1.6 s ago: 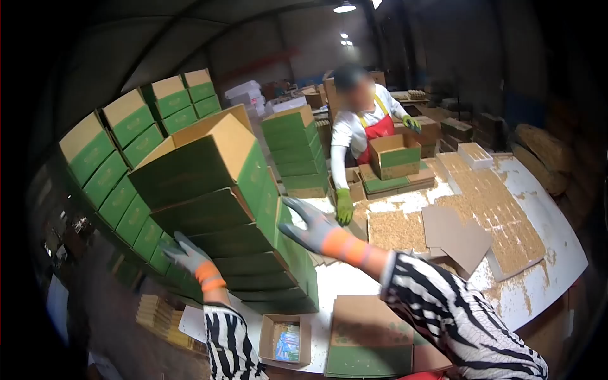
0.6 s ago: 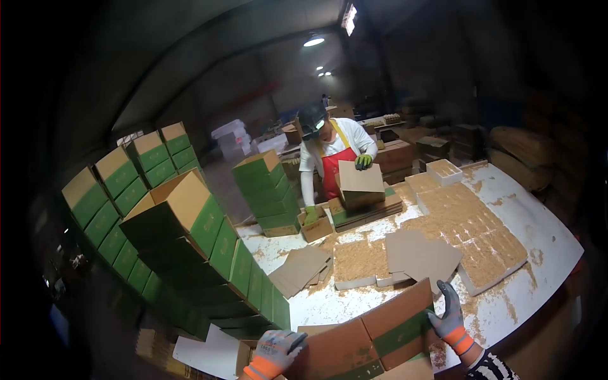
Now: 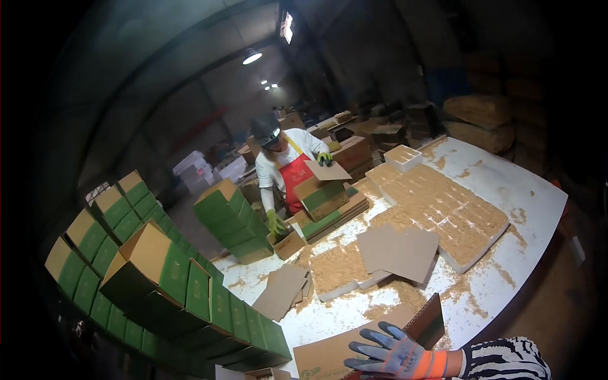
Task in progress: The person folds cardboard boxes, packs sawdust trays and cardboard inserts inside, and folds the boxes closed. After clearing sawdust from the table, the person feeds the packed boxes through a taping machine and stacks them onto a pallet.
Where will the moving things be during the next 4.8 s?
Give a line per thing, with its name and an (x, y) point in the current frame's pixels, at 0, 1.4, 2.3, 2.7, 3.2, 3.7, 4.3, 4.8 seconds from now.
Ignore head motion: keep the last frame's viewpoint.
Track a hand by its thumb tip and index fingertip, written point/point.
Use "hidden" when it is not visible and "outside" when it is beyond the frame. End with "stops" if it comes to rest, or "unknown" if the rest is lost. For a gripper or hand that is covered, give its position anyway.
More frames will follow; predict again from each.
green and brown cardboard box: (409, 342) (351, 352) (369, 371) (341, 367) (348, 364) (349, 363) (317, 369) (351, 365)
white foam tray of sawdust: (472, 233) (472, 233) (472, 233) (472, 233) (471, 241) (481, 252) (358, 342) (320, 366)
left hand: outside/(310, 374) outside/(311, 373) (318, 367)/(301, 360) (287, 362)/(293, 355) (301, 375)/(282, 360) (298, 369)/(300, 366) (290, 362)/(306, 359) (292, 371)/(299, 364)
right hand: outside/(356, 367) (377, 362)/(359, 358) (408, 316)/(401, 321) outside (468, 248)/(477, 253) (496, 259)/(509, 254) (417, 334)/(415, 307) (363, 360)/(375, 346)

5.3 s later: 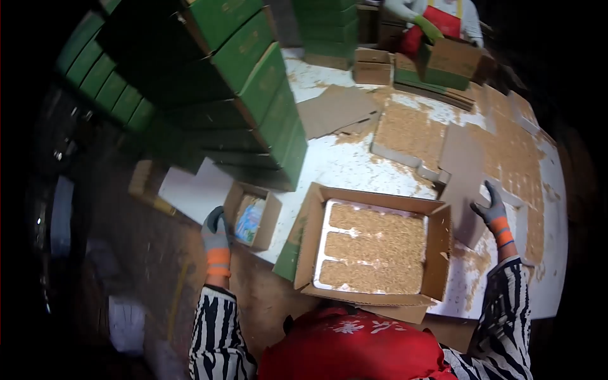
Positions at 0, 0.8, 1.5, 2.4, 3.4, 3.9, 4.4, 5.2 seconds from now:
green and brown cardboard box: (372, 249) (372, 249) (373, 250) (369, 246) outside outside stops
green and brown cardboard box: (296, 249) (296, 249) (296, 249) (296, 249) (296, 249) (296, 249) (368, 255) (386, 260)
brown cardboard insert sheet: (464, 204) (507, 166) (367, 253) (375, 250) hidden hidden hidden hidden
left hand: (222, 218)/(220, 209) (243, 202)/(238, 203) (297, 250)/(298, 223) (345, 260)/(333, 234) (118, 53)/(131, 44) (121, 74)/(114, 74) (308, 215)/(301, 207) (309, 223)/(318, 219)
right hand: (473, 205)/(487, 181) (524, 189)/(523, 183) (378, 300)/(374, 282) (411, 264)/(424, 242) unknown

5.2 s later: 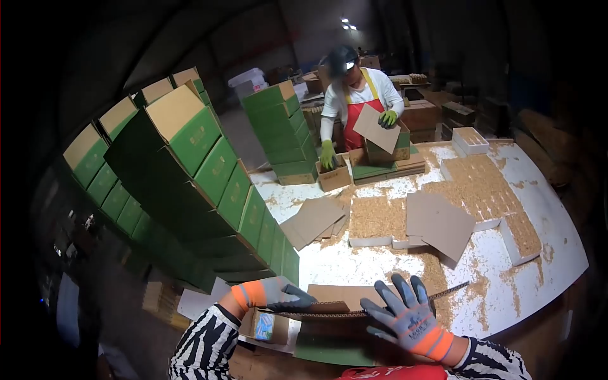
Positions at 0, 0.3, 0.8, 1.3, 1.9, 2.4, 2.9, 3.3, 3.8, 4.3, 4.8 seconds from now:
green and brown cardboard box: (361, 313) (358, 296) (378, 311) (366, 321) (357, 321) (351, 314) (343, 317) (354, 311) (308, 323) (355, 317) (360, 312)
white foam tray of sawdust: (521, 237) (521, 237) (521, 237) (521, 237) (521, 237) (520, 238) (488, 320) (487, 285) (370, 301) (359, 311) (364, 317)
left hand: (301, 303)/(308, 300) (299, 285)/(293, 274) (326, 282)/(347, 287) (327, 305)/(309, 287) (296, 284)/(313, 287) (302, 285)/(298, 288) (298, 292)/(292, 291) (304, 298)/(299, 292) (298, 300)/(311, 296) (298, 297)/(315, 292) (262, 308)/(257, 306)
right hand: (372, 332)/(365, 303) (394, 345)/(399, 334) (395, 323)/(401, 295) (422, 302)/(414, 297) (392, 368)/(380, 349) (513, 263)/(520, 256) (510, 327)/(514, 327) (517, 292)/(514, 283) (399, 284)/(410, 249) (374, 295)/(390, 275) (427, 232)/(428, 224)

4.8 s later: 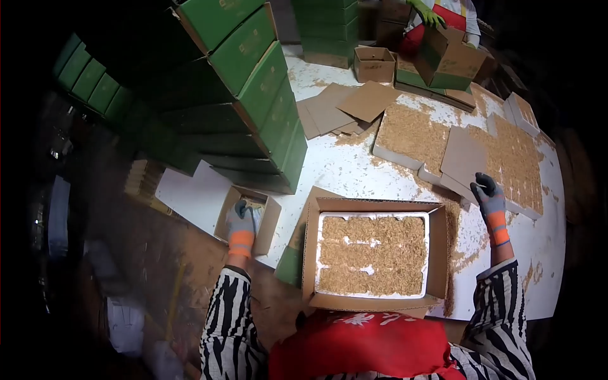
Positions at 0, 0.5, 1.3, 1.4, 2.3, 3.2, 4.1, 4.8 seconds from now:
green and brown cardboard box: (296, 249) (296, 249) (296, 249) (296, 249) (296, 249) (296, 249) (296, 249) (365, 256)
brown cardboard insert sheets: (464, 161) (470, 157) (361, 246) (364, 251) (374, 254) hidden hidden hidden
left hand: (249, 208)/(244, 203) (241, 210)/(234, 211) (300, 259)/(298, 233) (285, 248)/(282, 223) (339, 262)/(329, 240) (78, 84)/(80, 76) (96, 38)/(101, 33) (307, 222)/(292, 211)
right hand: (474, 185)/(477, 176) (490, 174)/(484, 174) (411, 292)/(404, 283) (405, 294)/(399, 282) (433, 251)/(439, 225) (549, 66)/(523, 25) unknown

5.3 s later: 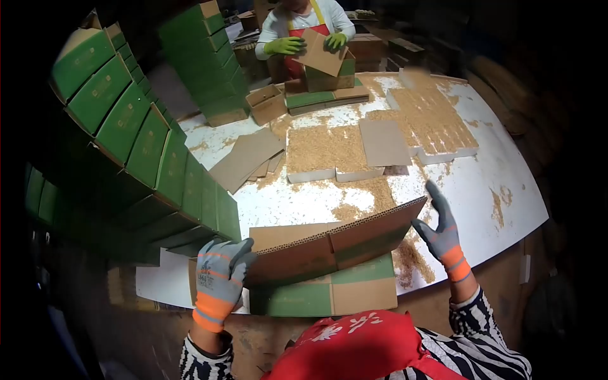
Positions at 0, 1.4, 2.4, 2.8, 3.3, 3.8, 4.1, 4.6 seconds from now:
green and brown cardboard box: (333, 247) (317, 257) (323, 270) (316, 248) (305, 270) (298, 272) (295, 271) (304, 261)
white foam tray of sawdust: (418, 142) (418, 142) (418, 142) (418, 142) (418, 142) (451, 155) (468, 224) (459, 212)
left hand: (245, 262)/(246, 242) (254, 290)/(269, 261) (286, 259)/(257, 237) (250, 256)/(234, 239) (242, 262)/(238, 254) (242, 269)/(236, 263) (240, 265)/(236, 259) (250, 254)/(245, 246)
right hand: (413, 222)/(425, 189) (354, 293)/(343, 274) (381, 263)/(367, 246) (389, 241)/(386, 224) (431, 184)/(431, 177) (447, 191)/(453, 186) (481, 261)/(491, 255) (486, 239)/(483, 226)

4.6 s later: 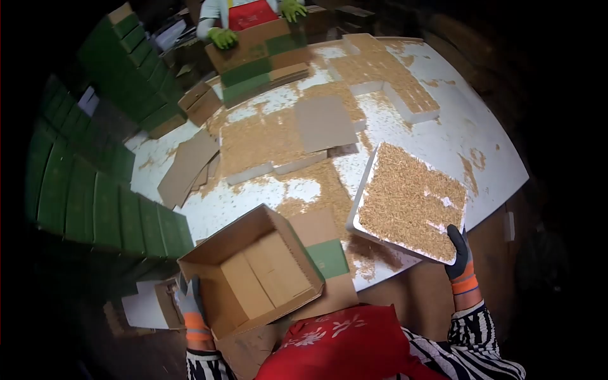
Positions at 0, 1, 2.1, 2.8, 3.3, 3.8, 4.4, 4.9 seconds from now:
green and brown cardboard box: (252, 271) (266, 264) (262, 273) (262, 273) (269, 272) (259, 272) (270, 265) (264, 239)
white foam tray of sawdust: (411, 202) (267, 264) (288, 274) (288, 274) (288, 274) hidden hidden hidden
brown cardboard insert sheet: (188, 166) (188, 166) (200, 154) (203, 150) (227, 195) (235, 282) (255, 273) (255, 273)
small printed packet: hidden hidden (164, 308) (247, 276) (249, 287) hidden hidden hidden
left hand: (193, 278)/(189, 268) (182, 285)/(162, 269) (164, 308)/(169, 312) (235, 299)/(220, 272) (198, 302)/(206, 290) (214, 307)/(207, 287) (237, 293)/(228, 279) (185, 295)/(183, 276)
right hand: (452, 229)/(449, 210) (272, 286)/(288, 250) (216, 186)/(208, 179) (215, 183)/(206, 176) (276, 190)/(286, 166) (251, 298)/(229, 276) (275, 273)/(283, 233) (298, 228)/(281, 216)

